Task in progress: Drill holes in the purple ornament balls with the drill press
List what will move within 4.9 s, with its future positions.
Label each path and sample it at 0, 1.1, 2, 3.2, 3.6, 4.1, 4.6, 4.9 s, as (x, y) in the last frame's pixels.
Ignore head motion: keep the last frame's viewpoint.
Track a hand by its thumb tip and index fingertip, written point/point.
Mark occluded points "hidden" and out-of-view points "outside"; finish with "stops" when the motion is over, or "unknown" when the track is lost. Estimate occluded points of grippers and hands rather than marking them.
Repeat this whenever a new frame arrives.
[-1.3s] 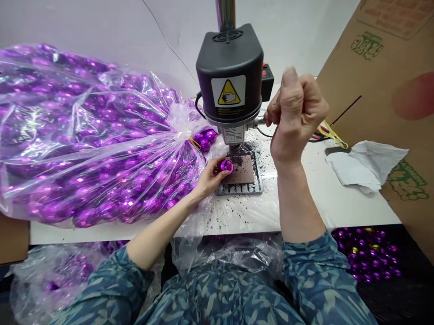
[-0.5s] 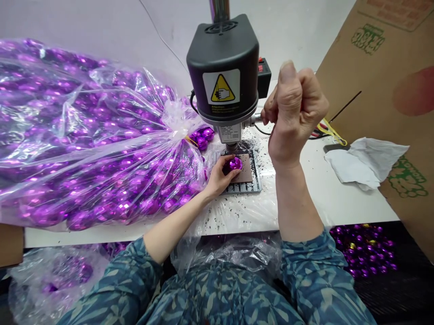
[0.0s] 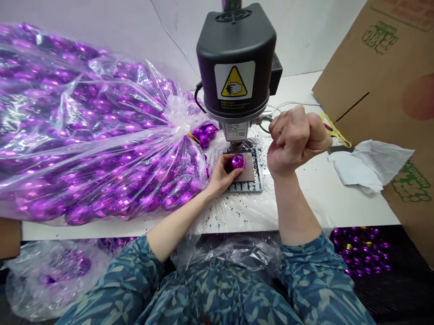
drill press feed lever: (273, 124) (273, 107) (276, 108) (277, 109) (278, 110) (276, 115) (272, 124) (271, 126)
purple ornament ball: hidden hidden (215, 153) (233, 161) (238, 164) stops
left hand: (243, 169)/(234, 156) (230, 265)/(235, 251) (210, 148)/(218, 140) (237, 167)/(230, 153) (241, 172)/(237, 157) (243, 169)/(233, 156) stops
right hand: (294, 111)/(290, 147) (348, 13)/(302, 89) (345, 9)/(300, 86) (302, 32)/(301, 93) (346, 32)/(299, 92) (333, 60)/(296, 110) (296, 116)/(288, 147) (292, 135)/(282, 155)

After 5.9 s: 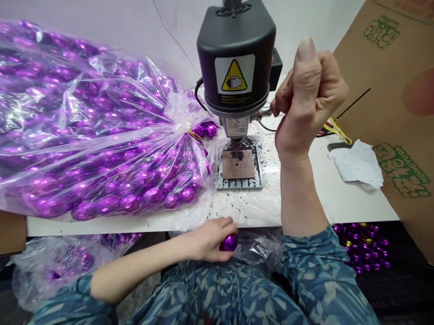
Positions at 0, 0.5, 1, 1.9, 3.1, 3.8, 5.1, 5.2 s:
drill press feed lever: (274, 109) (274, 107) (277, 105) (279, 108) (272, 120) (275, 110) (278, 109) (278, 110)
purple ornament ball: (211, 129) (211, 129) (220, 139) (238, 157) (239, 159) (236, 165) hidden hidden
left hand: (232, 251)/(235, 235) (207, 136)/(211, 135) unknown
right hand: (328, 42)/(297, 96) (318, 35)/(295, 95) (321, 45)/(292, 98) (336, 45)/(296, 100) (292, 122)/(283, 150) (328, 53)/(292, 107) (321, 56)/(294, 107) (317, 57)/(293, 107)

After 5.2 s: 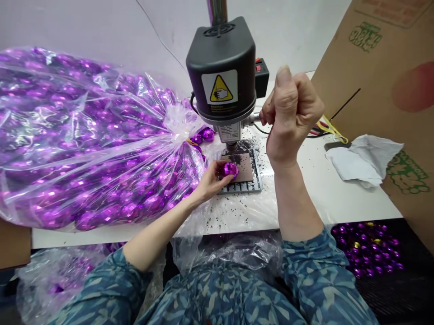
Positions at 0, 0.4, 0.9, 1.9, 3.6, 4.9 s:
purple ornament ball: (207, 135) (207, 135) (207, 135) (207, 135) (206, 132) (235, 163)
left hand: (233, 177)/(227, 165) (235, 171)/(231, 158) (240, 169)/(233, 158) (242, 170)/(232, 158) (214, 137)/(209, 130) (238, 172)/(230, 157)
right hand: (287, 70)/(278, 112) (286, 71)/(273, 111) (290, 74)/(275, 114) (272, 126)/(276, 151) (286, 50)/(278, 101) (281, 65)/(281, 109)

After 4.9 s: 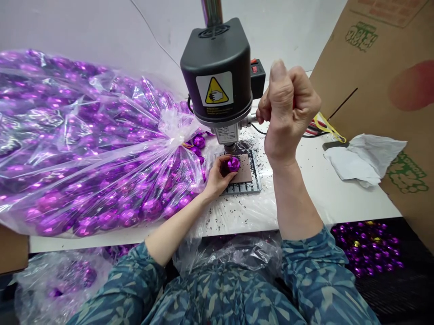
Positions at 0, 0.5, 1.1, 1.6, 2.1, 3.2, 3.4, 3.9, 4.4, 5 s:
drill press feed lever: (260, 116) (258, 121) (256, 126) (257, 127) (256, 107) (257, 106) (259, 107) (261, 108) (261, 109) (258, 119)
purple ornament ball: (233, 164) (232, 165) (229, 165) (229, 165) (220, 182) hidden hidden hidden hidden hidden
purple ornament ball: hidden hidden hidden hidden hidden (207, 140) (216, 162) (227, 166) (232, 165) (234, 165)
left hand: (237, 172)/(229, 158) (239, 170)/(230, 159) (239, 170)/(230, 159) (240, 170)/(230, 159) (238, 185)/(231, 175) (205, 141)/(207, 134) (209, 153)/(215, 150) (229, 168)/(224, 160) (236, 171)/(230, 157) (240, 172)/(231, 159)
right hand: (275, 67)/(278, 110) (281, 86)/(276, 126) (269, 129)/(277, 153) (267, 141)/(272, 159) (299, 7)/(275, 81) (292, 30)/(276, 86) (291, 30)/(275, 87) (281, 23)/(275, 88) (301, 11)/(279, 88) (284, 66)/(278, 118)

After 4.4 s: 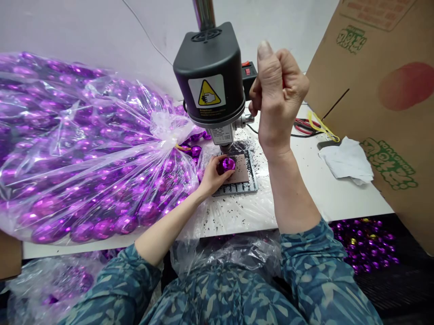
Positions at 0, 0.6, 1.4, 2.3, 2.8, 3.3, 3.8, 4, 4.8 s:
drill press feed lever: (253, 109) (250, 119) (251, 126) (248, 119) (250, 117) (250, 117) (251, 118) (252, 118) (250, 127)
purple ornament ball: (196, 152) (196, 152) (196, 152) (196, 152) (198, 149) (207, 167) (226, 163) (231, 166) (230, 165)
left hand: (233, 171)/(227, 157) (236, 172)/(228, 159) (237, 172)/(228, 159) (228, 268)/(231, 250) (202, 151)/(205, 143) (207, 161)/(209, 157) (230, 168)/(222, 158) (234, 172)/(226, 159) (235, 172)/(227, 159)
right hand: (284, 17)/(270, 89) (271, 68)/(270, 118) (261, 132)/(268, 152) (273, 72)/(265, 109) (268, 66)/(266, 111) (269, 73)/(264, 112) (271, 75)/(267, 112) (266, 76)/(265, 112) (262, 129)/(269, 152)

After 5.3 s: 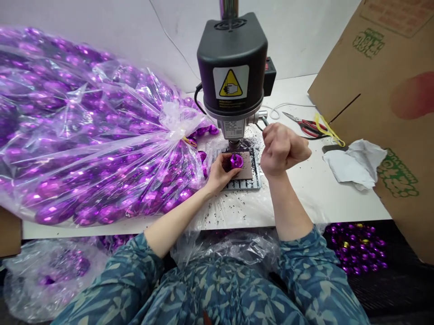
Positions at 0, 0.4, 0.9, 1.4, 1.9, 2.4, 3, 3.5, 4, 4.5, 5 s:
drill press feed lever: (266, 125) (267, 113) (267, 112) (267, 113) (269, 114) (268, 116) (265, 122) (265, 124) (267, 107) stops
purple ornament ball: (237, 162) (230, 228) hidden hidden hidden hidden hidden hidden hidden hidden hidden
purple ornament ball: hidden hidden (201, 155) (210, 157) (229, 160) (236, 161) (236, 162) (236, 160) (233, 212) hidden hidden
left hand: (240, 168)/(232, 156) (233, 236)/(234, 220) (199, 156)/(205, 153) (208, 152)/(208, 146) (233, 161)/(220, 157) (240, 169)/(233, 155) (242, 169)/(232, 156) (242, 169)/(232, 156) (235, 222)/(235, 207) (206, 167)/(206, 164) (204, 154)/(213, 151)
right hand: (278, 126)/(277, 150) (308, 64)/(286, 105) (297, 61)/(282, 105) (304, 64)/(285, 107) (301, 69)/(284, 111) (305, 80)/(285, 116) (281, 117)/(280, 146) (273, 139)/(276, 158) (320, 33)/(289, 88) (310, 39)/(288, 92) (310, 35)/(287, 91)

